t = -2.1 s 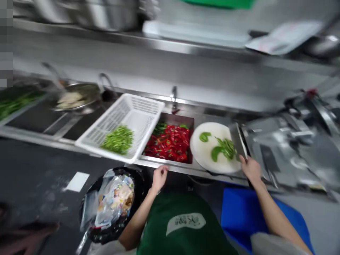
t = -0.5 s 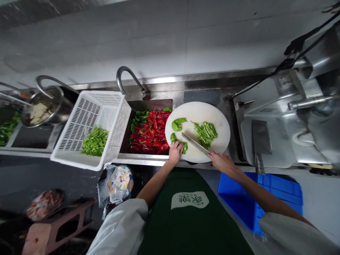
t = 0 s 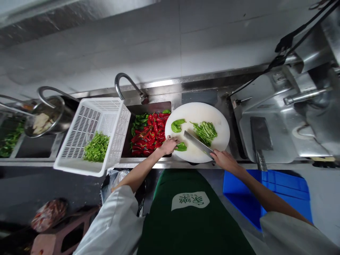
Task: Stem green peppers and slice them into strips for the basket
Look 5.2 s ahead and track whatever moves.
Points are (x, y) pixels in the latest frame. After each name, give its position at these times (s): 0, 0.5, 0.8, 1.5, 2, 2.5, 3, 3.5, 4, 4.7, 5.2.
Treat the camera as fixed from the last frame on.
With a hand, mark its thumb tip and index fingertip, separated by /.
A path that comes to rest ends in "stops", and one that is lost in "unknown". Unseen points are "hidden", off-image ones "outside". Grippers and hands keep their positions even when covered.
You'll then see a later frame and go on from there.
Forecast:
steel cleaver with dark handle: (198, 142) (198, 143) (198, 145) (199, 149) (199, 149) (196, 149) (193, 144) (192, 146) (189, 143) (189, 148) (183, 140)
left hand: (178, 145)/(180, 144) (184, 151)/(185, 147) (186, 148)/(188, 145) (186, 148)/(189, 145) (187, 148)/(189, 145) (187, 148)/(189, 146) (187, 147)/(188, 146) (185, 147)/(187, 146) stops
right hand: (212, 154)/(214, 156) (211, 157)/(212, 157) (212, 162)/(212, 159) (216, 166)/(216, 161) (214, 164)/(215, 162) (209, 163)/(211, 161) (205, 161)/(206, 158) (203, 162)/(204, 159) (200, 158)/(202, 157) (198, 159)/(200, 157) (195, 157)/(197, 154)

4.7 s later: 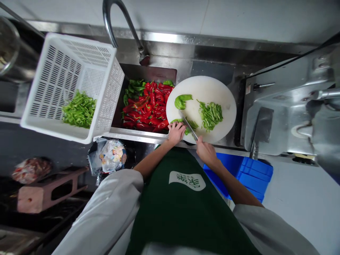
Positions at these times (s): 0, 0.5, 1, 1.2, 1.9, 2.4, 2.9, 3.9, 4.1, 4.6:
steel cleaver with dark handle: (190, 128) (185, 119) (185, 120) (187, 125) (195, 123) (194, 127) (194, 127) (191, 127) (190, 124) (197, 129)
right hand: (198, 141)/(199, 139) (195, 138)/(196, 136) (195, 136)/(196, 134) (197, 141)/(199, 140) (204, 138)/(206, 136) (203, 146)/(203, 144) (203, 144)/(204, 142) (200, 143)/(201, 141) (199, 140)/(201, 138) (208, 144)/(210, 144)

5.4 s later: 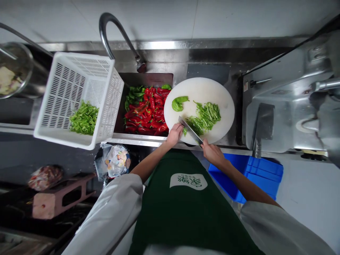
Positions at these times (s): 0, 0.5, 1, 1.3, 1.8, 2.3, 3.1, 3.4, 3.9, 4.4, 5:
steel cleaver with dark handle: (191, 131) (191, 132) (190, 132) (191, 133) (193, 132) (193, 134) (202, 129) stops
curved green pepper piece: (178, 103) (178, 103) (178, 103) (178, 103) (178, 103) (178, 103) (181, 111) (179, 119) stops
left hand: (183, 129)/(185, 129) (183, 130)/(185, 130) (182, 131)/(184, 130) (182, 131)/(185, 130) (183, 130)/(186, 130) (184, 129)/(186, 129) (176, 114)/(179, 109) (179, 102)/(175, 93) (183, 106)/(182, 103) (186, 107)/(186, 102) (177, 119)/(179, 121)

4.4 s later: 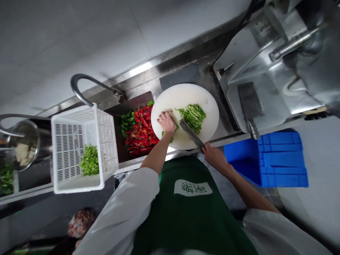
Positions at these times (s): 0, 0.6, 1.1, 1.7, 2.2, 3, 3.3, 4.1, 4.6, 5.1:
curved green pepper piece: (171, 132) (170, 134) (169, 129) (172, 127) (165, 126) (174, 135) (174, 134) (174, 135) (168, 132) (172, 131)
left hand: (171, 118)/(169, 114) (166, 133)/(169, 134) (168, 136)/(170, 134) (171, 133)/(174, 132) (159, 117)/(161, 116) (178, 136)/(177, 133) (177, 135)/(177, 131) (172, 135)/(171, 131) (170, 139)/(173, 138) (173, 133)/(175, 131)

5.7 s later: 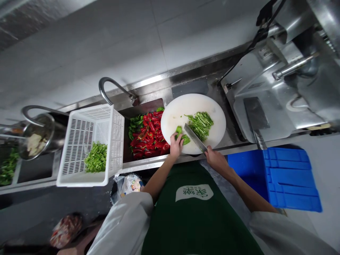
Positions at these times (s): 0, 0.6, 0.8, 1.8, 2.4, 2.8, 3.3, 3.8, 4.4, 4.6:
steel cleaver with dark handle: (195, 137) (196, 137) (196, 138) (197, 136) (197, 136) (198, 139) (197, 140) (188, 135) (186, 134) (184, 132)
curved green pepper piece: (182, 136) (175, 129) (180, 129) (181, 129) (176, 127) (177, 128) (178, 135) stops
left hand: (183, 139)/(182, 134) (175, 133)/(174, 130) (174, 134)/(176, 132) (176, 135)/(183, 131) (181, 128)/(175, 126) (184, 131)/(179, 129) (181, 139)/(181, 136) (179, 136)/(180, 135) stops
right hand: (206, 153)/(207, 153) (206, 152)/(207, 152) (206, 152)/(208, 152) (207, 152)/(208, 151) (207, 152)/(208, 151) (207, 152)/(209, 152) (206, 152)/(208, 153) (204, 150)/(202, 147) (202, 148)/(200, 143) (200, 146)/(198, 142)

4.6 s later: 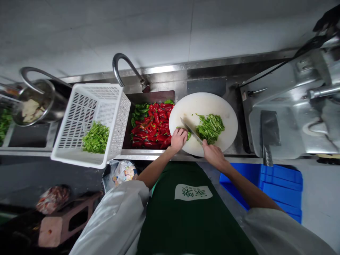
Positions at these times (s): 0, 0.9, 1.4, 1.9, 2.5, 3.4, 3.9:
steel cleaver with dark handle: (192, 131) (190, 131) (189, 131) (189, 131) (185, 125) (187, 132) (183, 127)
right hand: (207, 149)/(205, 144) (205, 149)/(203, 144) (204, 149)/(203, 144) (202, 147)/(202, 145) (197, 144)/(196, 140) (201, 152)/(199, 147) (196, 147)/(195, 143)

